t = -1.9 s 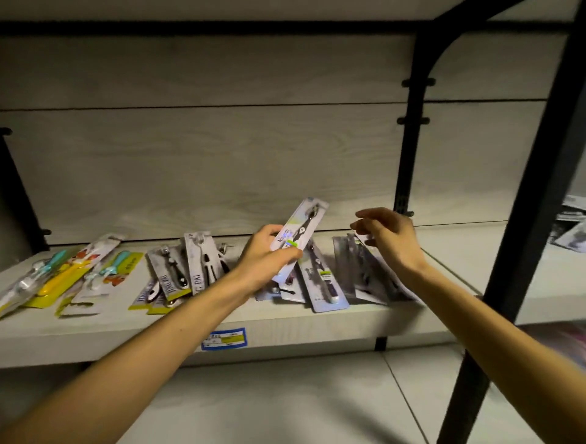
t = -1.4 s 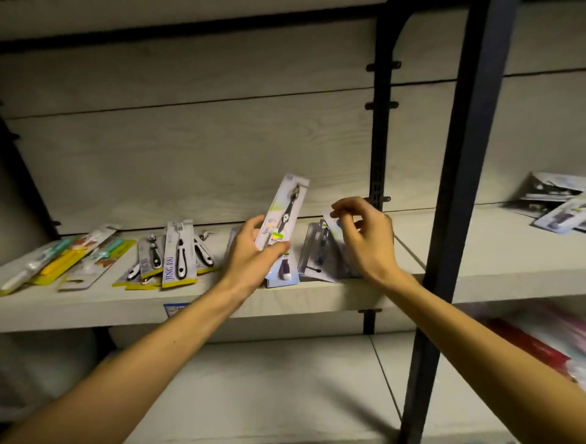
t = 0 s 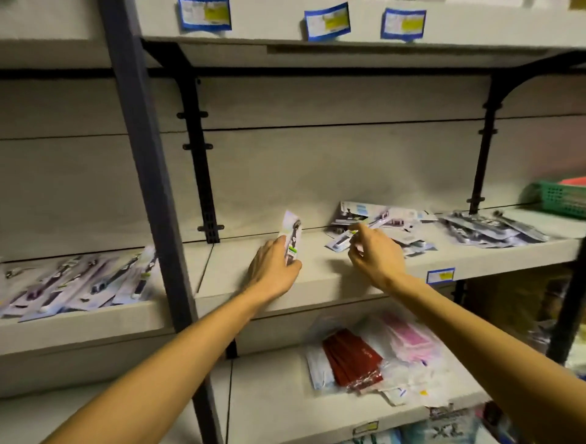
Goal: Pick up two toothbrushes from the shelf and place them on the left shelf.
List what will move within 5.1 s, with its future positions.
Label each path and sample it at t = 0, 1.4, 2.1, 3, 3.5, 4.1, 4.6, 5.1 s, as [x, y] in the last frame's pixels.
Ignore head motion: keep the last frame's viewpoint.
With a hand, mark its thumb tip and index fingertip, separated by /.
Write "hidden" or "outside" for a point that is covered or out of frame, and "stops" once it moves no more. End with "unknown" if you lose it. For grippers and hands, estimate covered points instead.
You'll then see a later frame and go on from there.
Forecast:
brown toothbrush pack: [291, 238] [287, 254] stops
pink toothbrush pack: [357, 233] [419, 224] [418, 206] [162, 266] [25, 294] [68, 281] stops
purple toothbrush pack: hidden [382, 221] [371, 214] [41, 275] outside [15, 288] [16, 291] [16, 294]
left hand: [295, 261]/[290, 254] [367, 226]/[374, 213] [357, 214]/[354, 217] [40, 301]/[71, 308] outside [25, 282]/[24, 288] outside/[5, 268] [75, 366]/[105, 336]
right hand: [353, 248]/[351, 231] [420, 235]/[415, 216] [413, 239]/[414, 208] [165, 330]/[136, 288] [43, 335]/[12, 303] [19, 294]/[49, 272] [10, 302]/[73, 260] [172, 330]/[190, 301]

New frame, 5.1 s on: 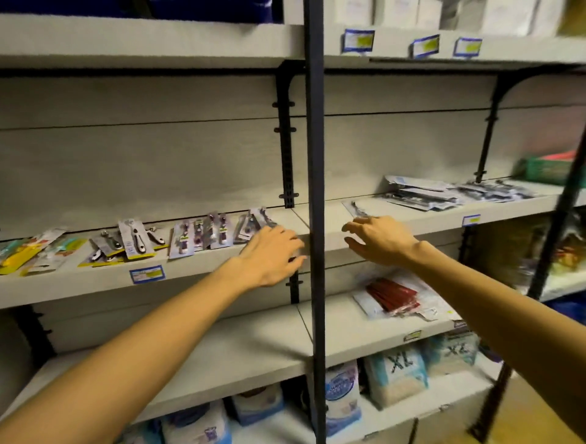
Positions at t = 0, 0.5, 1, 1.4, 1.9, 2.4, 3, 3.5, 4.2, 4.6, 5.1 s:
gray toothbrush pack: hidden hidden hidden hidden [411, 188] [393, 173] [389, 185] [450, 202] [460, 187] [421, 191] [364, 207]
dark toothbrush pack: hidden hidden hidden [418, 181] [407, 185] [417, 168] [437, 163] [483, 183] [483, 188] stops
left hand: [306, 254]/[302, 246] [415, 216]/[397, 209] [419, 190]/[410, 184] [400, 184]/[400, 175] [397, 177]/[397, 176] [400, 186]/[397, 184] [384, 183]/[385, 183] [445, 168]/[459, 172] [458, 165]/[463, 163] [420, 169]/[428, 166] [363, 191]/[367, 195]
right hand: [345, 239]/[343, 227] [452, 219]/[448, 200] [451, 194]/[447, 185] [442, 190]/[431, 175] [435, 184]/[426, 182] [437, 167]/[434, 173] [455, 178]/[451, 175] [496, 182]/[495, 178] [504, 174]/[498, 175] [475, 185]/[461, 180] [399, 221]/[391, 212]

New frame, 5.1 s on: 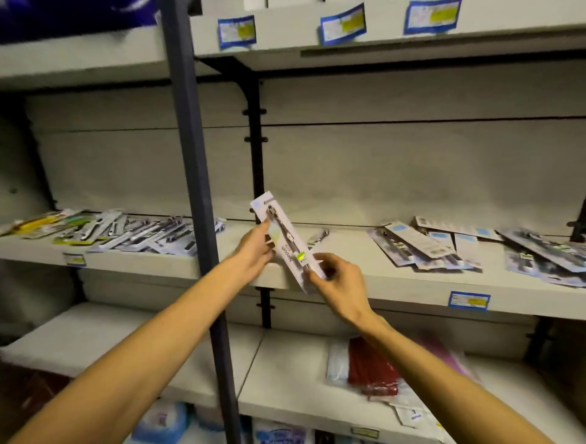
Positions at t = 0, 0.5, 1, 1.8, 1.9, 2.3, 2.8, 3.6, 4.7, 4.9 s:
gray toothbrush pack: [288, 242] [306, 246] stops
brown toothbrush pack: [391, 247] [395, 247] [398, 247] [384, 230] [389, 216] [375, 202] [266, 216] [119, 229] [127, 230] [159, 231]
teal toothbrush pack: [418, 240] [418, 240] [416, 229] [456, 214] [454, 213] [432, 193] [300, 215] [166, 215] [198, 230] [198, 230]
left hand: [274, 222]/[285, 227] [311, 245]/[303, 229] [415, 250]/[403, 235] [387, 238]/[387, 219] [389, 238]/[386, 215] [370, 236]/[362, 213] [248, 249]/[249, 225] [107, 244]/[104, 233] [124, 262]/[126, 240] [153, 273]/[149, 250]
right hand: [306, 271]/[310, 257] [353, 232]/[357, 232] [423, 231]/[434, 245] [463, 225]/[466, 215] [461, 226]/[468, 212] [432, 224]/[444, 198] [297, 252]/[309, 218] [156, 236]/[170, 209] [160, 283]/[159, 260] [211, 300]/[200, 290]

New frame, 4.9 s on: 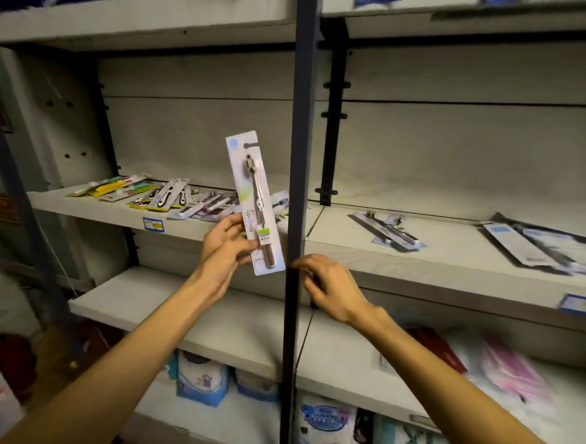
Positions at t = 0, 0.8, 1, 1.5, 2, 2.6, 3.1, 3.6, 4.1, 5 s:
brown toothbrush pack: [255, 203] outside outside outside [468, 212] [443, 230] [451, 231] [451, 231] [451, 231] hidden
gray toothbrush pack: hidden hidden hidden hidden [529, 246] [519, 241] [576, 234] outside [483, 223] [423, 241]
brown toothbrush pack: hidden hidden hidden hidden hidden hidden [552, 248] [536, 246] [439, 213] [431, 226]
left hand: [256, 246]/[253, 221] outside outside outside [440, 220]/[445, 210] [430, 221]/[439, 217] [542, 242]/[531, 242] [558, 244]/[519, 227] [452, 212]/[438, 199] [490, 224]/[473, 224]
right hand: [307, 278]/[294, 266] outside outside outside [527, 227]/[522, 213] [504, 241]/[512, 232] outside/[583, 217] outside [506, 218]/[499, 211] [546, 216]/[536, 210]

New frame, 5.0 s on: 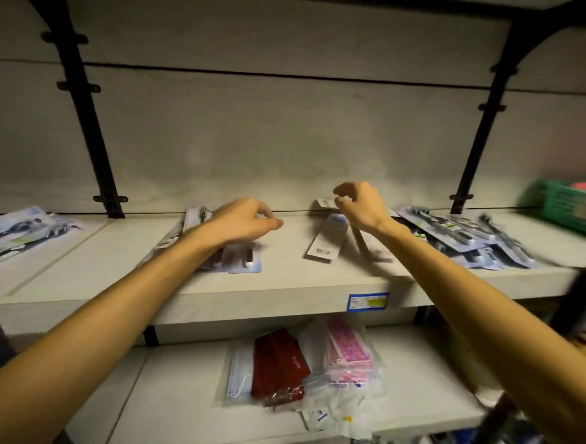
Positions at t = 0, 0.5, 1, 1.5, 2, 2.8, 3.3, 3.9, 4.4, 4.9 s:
blue toothbrush pack: [329, 237] [331, 236] [328, 221] [317, 221] [296, 206] [203, 217] [152, 203] outside outside hidden
brown toothbrush pack: [331, 203] [348, 206] [344, 206] [358, 161] [362, 175] [261, 241] stops
left hand: [283, 222]/[273, 223] [353, 238]/[328, 227] [334, 228]/[319, 218] [323, 209]/[327, 216] [294, 202]/[306, 204] [200, 214]/[210, 216] [145, 213]/[153, 204] outside outside outside
right hand: [340, 202]/[335, 196] [369, 215]/[373, 208] [368, 212]/[369, 212] [379, 186]/[374, 193] [365, 186]/[363, 187] [267, 242]/[274, 229] [215, 226]/[201, 221] [48, 240]/[60, 215] [62, 242]/[95, 213] [139, 232]/[161, 209]

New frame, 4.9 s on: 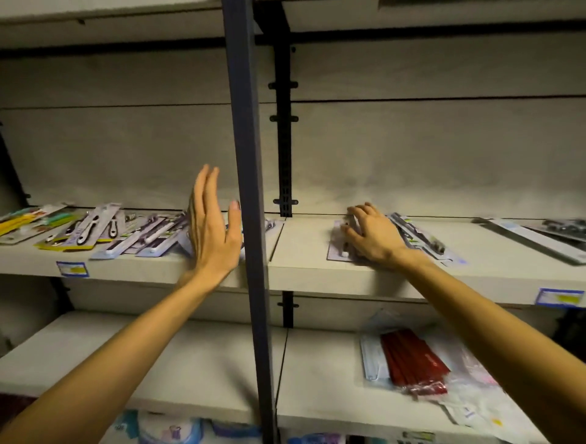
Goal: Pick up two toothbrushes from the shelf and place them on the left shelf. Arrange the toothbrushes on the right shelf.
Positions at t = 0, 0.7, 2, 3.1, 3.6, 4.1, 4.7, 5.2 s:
dark toothbrush pack: outside outside outside [585, 236] [565, 239] [577, 240] outside outside
lavender toothbrush pack: [536, 239] [521, 233] outside [545, 236] [546, 240] [560, 241] [575, 243] [577, 245]
pile of toothbrush packs: outside outside outside [524, 253] [512, 256] [512, 258] [515, 264] [509, 264]
left hand: [231, 201]/[213, 170] [510, 250]/[496, 219] [565, 237]/[549, 236] [531, 230]/[506, 224] [521, 233]/[510, 223] [521, 240]/[504, 225] [535, 237]/[510, 228] [522, 233]/[504, 229]
right hand: [344, 225]/[351, 209] [550, 251]/[549, 236] outside [559, 208]/[564, 225] [532, 220]/[520, 212] [548, 227]/[532, 216] [551, 224]/[539, 217] [548, 222]/[538, 214]

